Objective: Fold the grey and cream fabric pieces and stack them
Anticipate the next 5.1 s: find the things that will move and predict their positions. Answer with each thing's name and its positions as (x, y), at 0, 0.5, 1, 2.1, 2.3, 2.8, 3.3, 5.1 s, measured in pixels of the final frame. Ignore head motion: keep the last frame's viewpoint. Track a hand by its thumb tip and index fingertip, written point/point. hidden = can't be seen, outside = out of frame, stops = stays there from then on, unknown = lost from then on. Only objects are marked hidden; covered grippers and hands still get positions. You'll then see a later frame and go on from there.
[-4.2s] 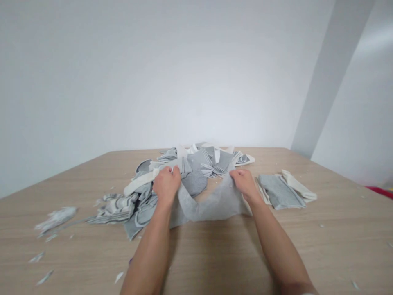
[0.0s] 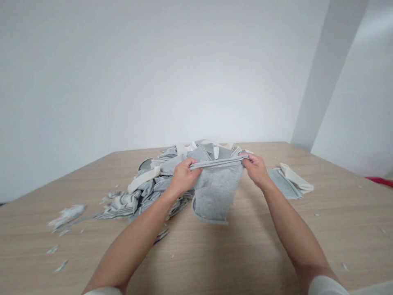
small grey fabric piece: (216, 188) (205, 206) (207, 216) (231, 181) (229, 181) (215, 180) (211, 184) (219, 201)
left hand: (200, 168)/(198, 170) (210, 178)/(214, 175) (213, 184)/(220, 183) (207, 199)/(209, 199) (199, 188)/(198, 187) (179, 171)/(174, 170) (177, 174)/(174, 172) (203, 221)/(214, 214)
right hand: (242, 160)/(237, 159) (221, 182)/(218, 164) (211, 184)/(212, 181) (254, 140)/(253, 150) (255, 142)/(254, 150) (251, 151)/(249, 157) (242, 158)/(240, 160) (231, 215)/(227, 207)

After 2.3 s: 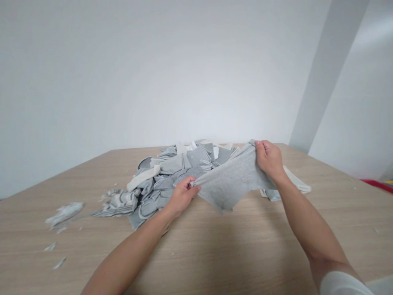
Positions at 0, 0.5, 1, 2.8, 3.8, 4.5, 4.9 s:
small grey fabric piece: (230, 180) (217, 179) (213, 183) (219, 201) (221, 206) (223, 211) (223, 210)
left hand: (201, 187)/(199, 186) (181, 169)/(176, 169) (179, 172)/(176, 171) (203, 220)/(214, 214) (217, 231)/(218, 226) (234, 254)/(234, 248) (233, 252)/(232, 250)
right hand: (257, 143)/(254, 151) (252, 151)/(249, 158) (243, 158)/(241, 160) (230, 215)/(227, 206) (234, 211)/(233, 208) (241, 200)/(244, 201) (243, 198)/(249, 200)

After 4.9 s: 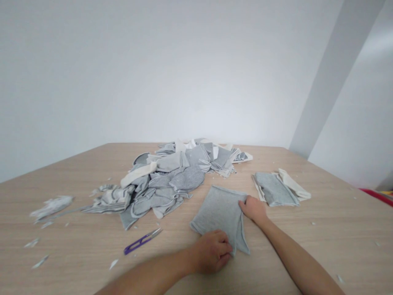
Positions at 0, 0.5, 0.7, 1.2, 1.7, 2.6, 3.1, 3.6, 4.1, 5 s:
small grey fabric piece: (220, 213) (220, 213) (220, 212) (220, 211) (220, 211) (224, 205) (224, 209) (228, 211) (227, 209) (221, 213)
left hand: (229, 259)/(227, 257) (229, 260)/(226, 257) (228, 259)/(227, 256) (228, 256)/(226, 254) (228, 256)/(226, 254) (233, 222)/(230, 225) (243, 255)/(239, 249) (229, 247)/(230, 224) (227, 236)/(227, 229) (215, 201)/(214, 201)
right hand: (241, 202)/(247, 203) (245, 198)/(245, 201) (243, 195)/(243, 198) (240, 191)/(238, 196) (237, 192)/(238, 193) (240, 188)/(244, 188) (244, 188)/(244, 191) (242, 189)/(242, 189) (242, 189)/(242, 188) (239, 192)/(230, 199)

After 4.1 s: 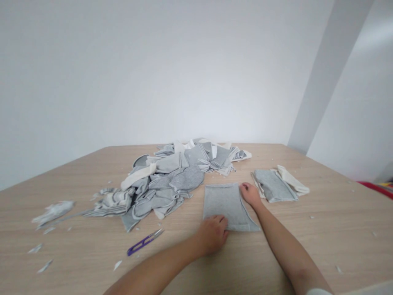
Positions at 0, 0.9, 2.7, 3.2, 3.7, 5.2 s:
small grey fabric piece: (227, 206) (226, 215) (280, 175) (262, 182) (262, 183) (281, 189)
large grey fabric piece with white reverse: (187, 179) (187, 179) (187, 179) (187, 179) (187, 179) (192, 190)
left hand: (228, 233)/(228, 227) (216, 199)/(214, 199) (213, 218)/(216, 207) (213, 219)/(215, 211) (214, 222)/(215, 215) (179, 174)/(180, 176)
right hand: (242, 186)/(242, 185) (239, 189)/(230, 197) (292, 173)/(288, 173) (265, 180)/(268, 183) (265, 180)/(269, 184) (220, 207)/(216, 199)

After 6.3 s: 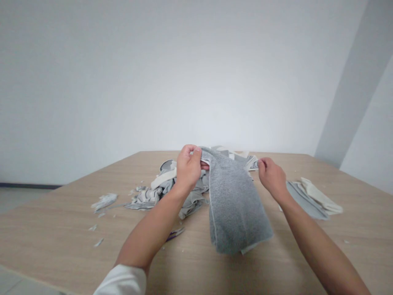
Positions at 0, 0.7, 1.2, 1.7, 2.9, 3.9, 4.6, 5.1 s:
large grey fabric piece with white reverse: (235, 205) (230, 205) (248, 224) (247, 231) (242, 178) (236, 179) (235, 188) (233, 193)
left hand: (201, 148)/(201, 152) (210, 159)/(210, 161) (214, 162)/(214, 165) unknown
right hand: (259, 162)/(258, 164) (243, 188)/(250, 199) (251, 162)/(258, 176) (246, 148)/(255, 163) (289, 157)/(300, 155) (321, 145)/(322, 147) (324, 160)/(321, 162) (307, 163)/(311, 169)

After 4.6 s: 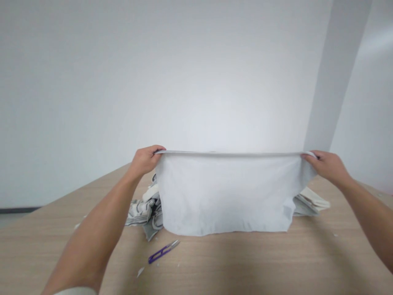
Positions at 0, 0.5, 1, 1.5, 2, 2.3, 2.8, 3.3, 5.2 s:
large grey fabric piece with white reverse: (227, 193) (225, 198) (223, 204) (216, 218) (216, 223) (217, 219) (221, 219) (223, 221) (205, 235)
left hand: (160, 155)/(166, 152) (162, 149)/(162, 150) (168, 167)/(167, 170) (200, 193)/(200, 199) (216, 196)/(218, 200) (214, 190)/(216, 192) (219, 193)/(221, 193) (218, 203)/(224, 192) (219, 231)/(228, 221)
right hand: (306, 158)/(303, 160) (291, 162)/(296, 168) unknown

